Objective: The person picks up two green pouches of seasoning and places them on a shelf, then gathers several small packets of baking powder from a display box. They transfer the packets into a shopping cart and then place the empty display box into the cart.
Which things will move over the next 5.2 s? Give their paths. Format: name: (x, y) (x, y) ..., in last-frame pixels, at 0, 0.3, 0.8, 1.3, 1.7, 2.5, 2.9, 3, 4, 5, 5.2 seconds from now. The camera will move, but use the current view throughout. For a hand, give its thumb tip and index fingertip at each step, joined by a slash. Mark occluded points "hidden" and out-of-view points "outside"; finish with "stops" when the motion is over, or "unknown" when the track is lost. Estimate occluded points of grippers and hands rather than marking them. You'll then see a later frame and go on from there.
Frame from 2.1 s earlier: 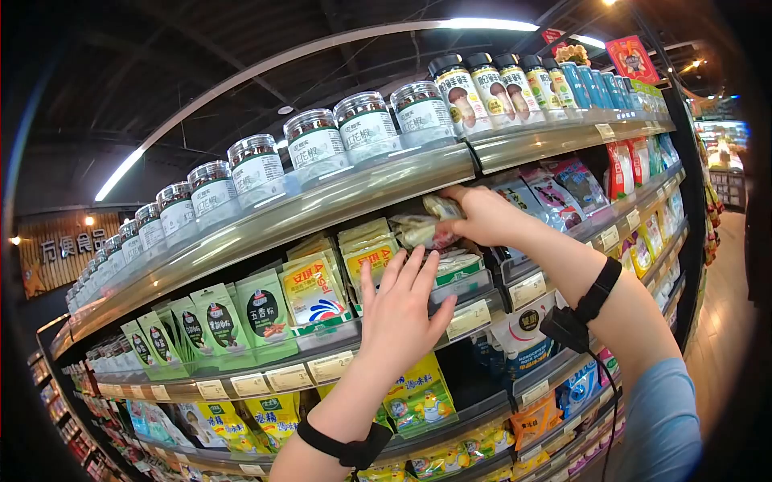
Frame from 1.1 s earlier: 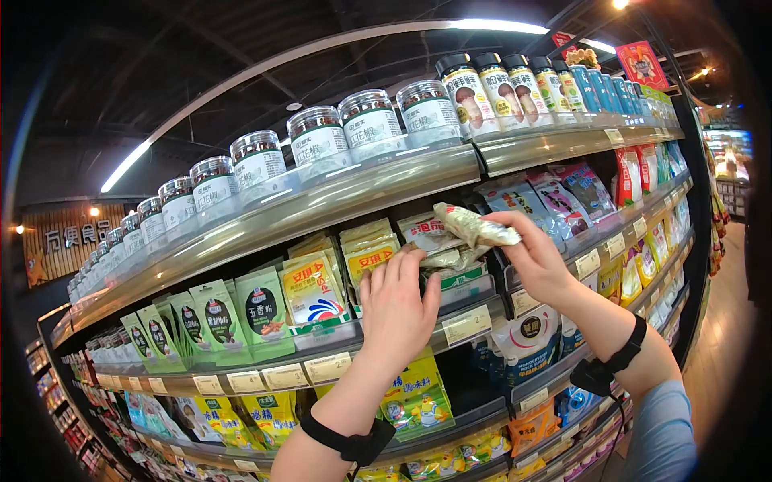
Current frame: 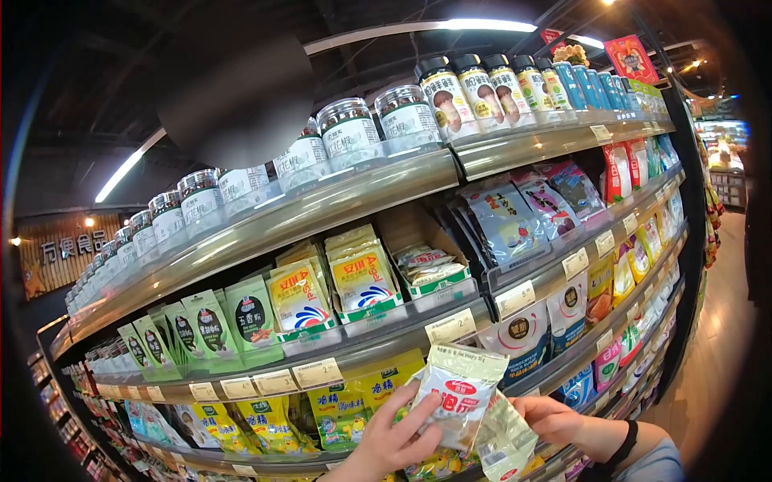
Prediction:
strip of white and red baking powder packets: (464, 404) (459, 444) outside outside outside hidden hidden hidden hidden hidden hidden
left hand: (431, 422)/(434, 425) (421, 470)/(420, 473) outside outside outside unknown
right hand: (537, 431)/(514, 428) (502, 451)/(467, 425) (431, 476)/(414, 461) outside outside unknown

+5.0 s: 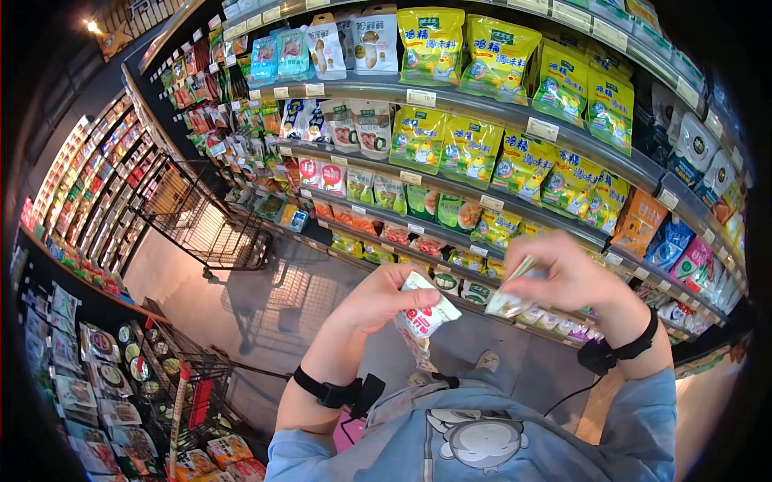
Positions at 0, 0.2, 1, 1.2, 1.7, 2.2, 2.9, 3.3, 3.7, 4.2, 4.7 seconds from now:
strip of white and red baking powder packets: (425, 319) (428, 313) (452, 320) (449, 338) (454, 353) (446, 340) (452, 342) (453, 342) (454, 343) (450, 334) (442, 345)
left hand: (435, 295)/(436, 291) (444, 287)/(445, 285) (448, 306)/(460, 302) (456, 326)/(464, 321) (452, 328)/(440, 332) (458, 309)/(450, 323) (462, 311)/(454, 324) (460, 309)/(452, 324) (464, 329)/(458, 335) (464, 324)/(457, 330) (460, 347)/(453, 343)
right hand: (509, 295)/(511, 283) (499, 284)/(499, 278) (502, 299)/(499, 277) (482, 319)/(466, 277) (457, 341)/(469, 329) (460, 324)/(471, 321) (468, 320)/(478, 323) (468, 318)/(482, 319) (477, 346)/(485, 325) (474, 332)/(483, 325) (473, 336)/(484, 327)

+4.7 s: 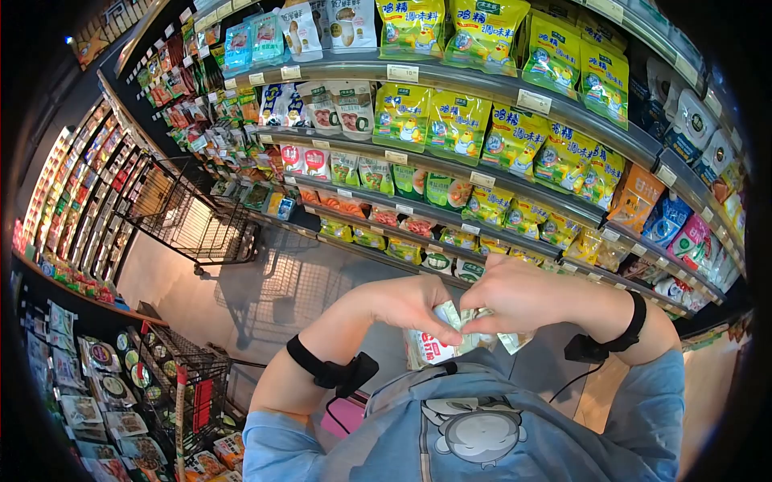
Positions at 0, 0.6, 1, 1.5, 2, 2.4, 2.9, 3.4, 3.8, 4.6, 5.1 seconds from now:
strip of white and red baking powder packets: (438, 339) (431, 313) (435, 285) (467, 256) (466, 336) (464, 335) (464, 334) (465, 336) (458, 317) (471, 332) (480, 329)
left hand: (458, 340)/(449, 335) (444, 314)/(442, 309) (447, 255)/(450, 248) (442, 265)/(454, 258) (472, 317)/(457, 321) (469, 309)/(454, 317) (476, 302)/(466, 317) (473, 343)/(467, 332) (469, 321)/(462, 318) (486, 325)/(481, 326) (497, 316)/(496, 319)
right hand: (471, 328)/(482, 317) (483, 319)/(486, 314) (460, 292)/(461, 270) (489, 242)/(485, 248) (476, 337)/(476, 313) (472, 327)/(478, 323) (482, 326)/(496, 322) (489, 345)/(497, 321) (487, 318)/(482, 312) (498, 335)/(497, 326) (507, 332)/(511, 327)

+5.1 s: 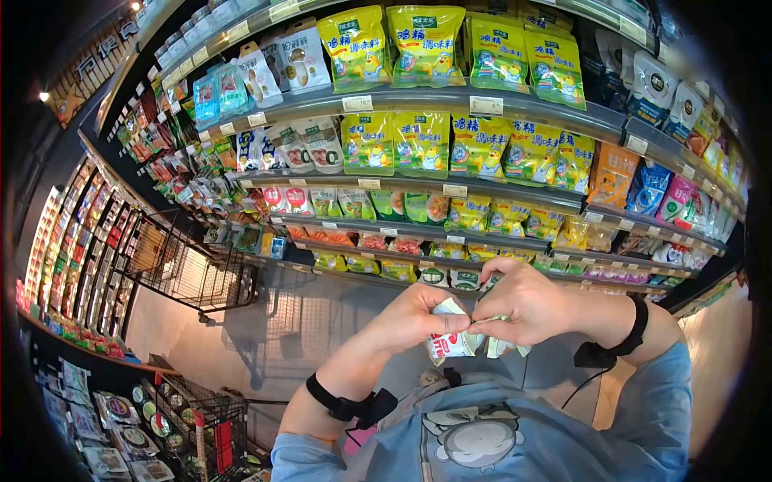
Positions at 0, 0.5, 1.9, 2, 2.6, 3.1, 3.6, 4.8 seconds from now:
strip of white and red baking powder packets: (451, 337) (436, 301) (452, 338) (451, 340) (450, 341) (441, 315) (417, 264) (499, 229)
left hand: (467, 322)/(468, 325) (441, 266)/(449, 269) (457, 311)/(447, 316) (456, 312)/(447, 317) (454, 299)/(452, 316) (439, 276)/(445, 286) (390, 240)/(402, 242) (488, 213)/(483, 204)
right hand: (477, 337)/(481, 331) (493, 271)/(500, 259) (466, 324)/(496, 309) (465, 326)/(492, 311) (464, 327)/(494, 316) (469, 295)/(496, 293) (478, 241)/(484, 262) (506, 169)/(500, 164)

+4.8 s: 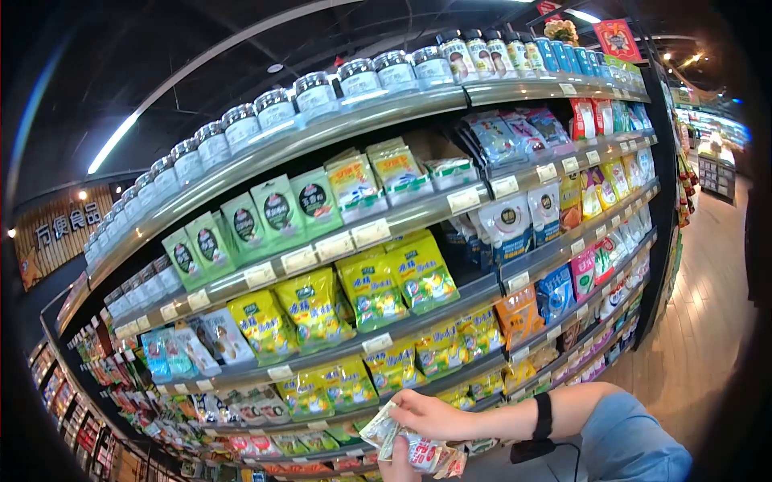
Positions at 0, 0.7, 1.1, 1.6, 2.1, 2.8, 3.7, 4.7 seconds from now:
strip of white and red baking powder packets: (413, 446) (410, 372) (403, 383) (369, 414) (329, 456) outside hidden hidden
white and green cardboard display box: (450, 172) (444, 173) (434, 150) (479, 156) (488, 140) (257, 463) (130, 467) (133, 458)
pile of white and red baking powder packets: (448, 164) (436, 160) hidden hidden hidden hidden hidden (116, 451)
left hand: (400, 438)/(398, 429) (394, 369)/(390, 367) (383, 379)/(381, 377) (352, 410)/(351, 404) (314, 453)/(318, 447) outside unknown
right hand: (393, 412)/(392, 405) (433, 178)/(454, 149) (432, 149)/(453, 145) (533, 182)/(531, 166) (546, 117)/(549, 109) (279, 439)/(287, 431) (137, 459)/(138, 457) (134, 471)/(136, 462)

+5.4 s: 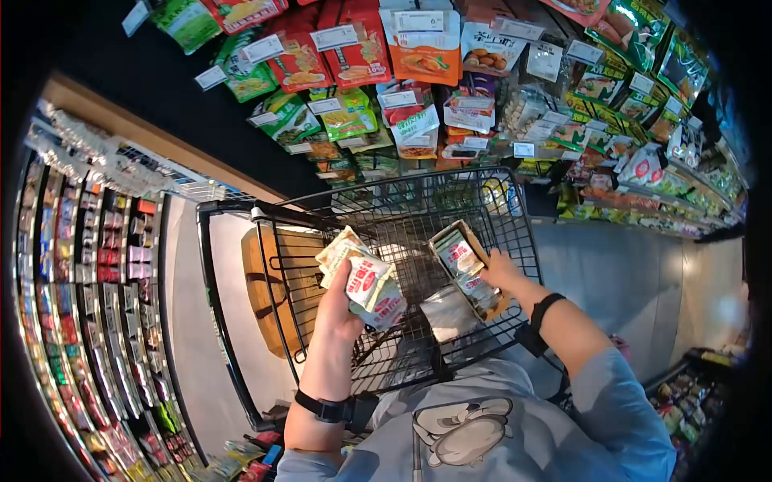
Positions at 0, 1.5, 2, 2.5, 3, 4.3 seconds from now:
strip of white and red baking powder packets: (363, 280) (391, 295) (383, 299) (426, 288) (415, 283) (489, 347)
white and green cardboard display box: (472, 270) (457, 240) (480, 239) (489, 231) stops
pile of white and red baking powder packets: (466, 265) (437, 274) (425, 252) stops
left hand: (344, 261)/(361, 258) (389, 282)/(389, 282) (375, 289)/(380, 287) (416, 294)/(416, 271) (410, 294)/(404, 270) (472, 336)/(466, 332)
right hand: (481, 274)/(495, 254) (467, 276)/(474, 232) (495, 245)/(508, 214) (439, 293)/(436, 274) (461, 282)/(468, 256) (492, 338)/(487, 334)

